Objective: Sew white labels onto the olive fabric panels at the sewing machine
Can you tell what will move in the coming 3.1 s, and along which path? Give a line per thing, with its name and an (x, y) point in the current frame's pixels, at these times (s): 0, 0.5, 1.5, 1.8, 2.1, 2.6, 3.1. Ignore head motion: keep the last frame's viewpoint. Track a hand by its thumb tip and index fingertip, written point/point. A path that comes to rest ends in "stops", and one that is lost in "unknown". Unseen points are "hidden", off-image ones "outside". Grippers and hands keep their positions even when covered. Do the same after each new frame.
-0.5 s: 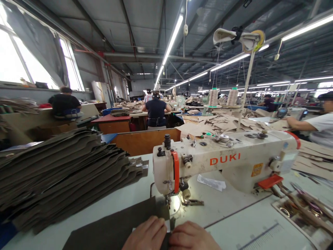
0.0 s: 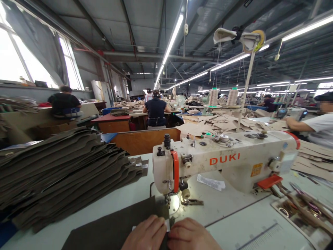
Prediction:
olive fabric panel: (120, 228) (119, 230) (124, 220) (125, 217) (126, 215) (125, 217) (126, 214)
white label: (167, 224) (165, 226) (142, 219) (142, 217) (143, 215) (141, 216) (142, 212)
right hand: outside/(166, 247) outside/(166, 237) (173, 228)/(168, 225) (174, 226)/(168, 223) (173, 224)/(168, 221) stops

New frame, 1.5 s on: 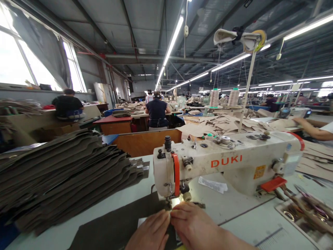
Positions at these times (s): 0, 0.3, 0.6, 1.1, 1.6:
olive fabric panel: (125, 224) (126, 220) (127, 218) (125, 220) (127, 217)
white label: (143, 222) (143, 220) (144, 218) (142, 219) (143, 215)

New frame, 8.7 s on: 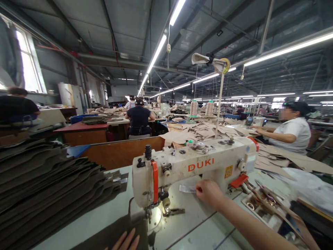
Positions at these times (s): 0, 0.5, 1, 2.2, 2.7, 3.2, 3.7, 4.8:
white label: (188, 188) (190, 187) (161, 243) (144, 246) (145, 244) (145, 244) (144, 244) (145, 229)
right hand: (200, 190)/(198, 195) (203, 189)/(198, 192) outside outside unknown

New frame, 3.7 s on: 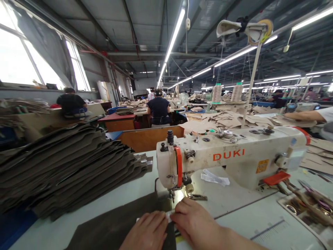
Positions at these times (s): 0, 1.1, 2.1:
olive fabric panel: (120, 225) (123, 217) (128, 208)
white label: (168, 217) (169, 205) (170, 200)
left hand: (156, 232)/(169, 222) (164, 221)/(174, 207) (166, 218)/(175, 205)
right hand: (175, 224)/(173, 227) (176, 213)/(173, 211) (177, 212)/(178, 212)

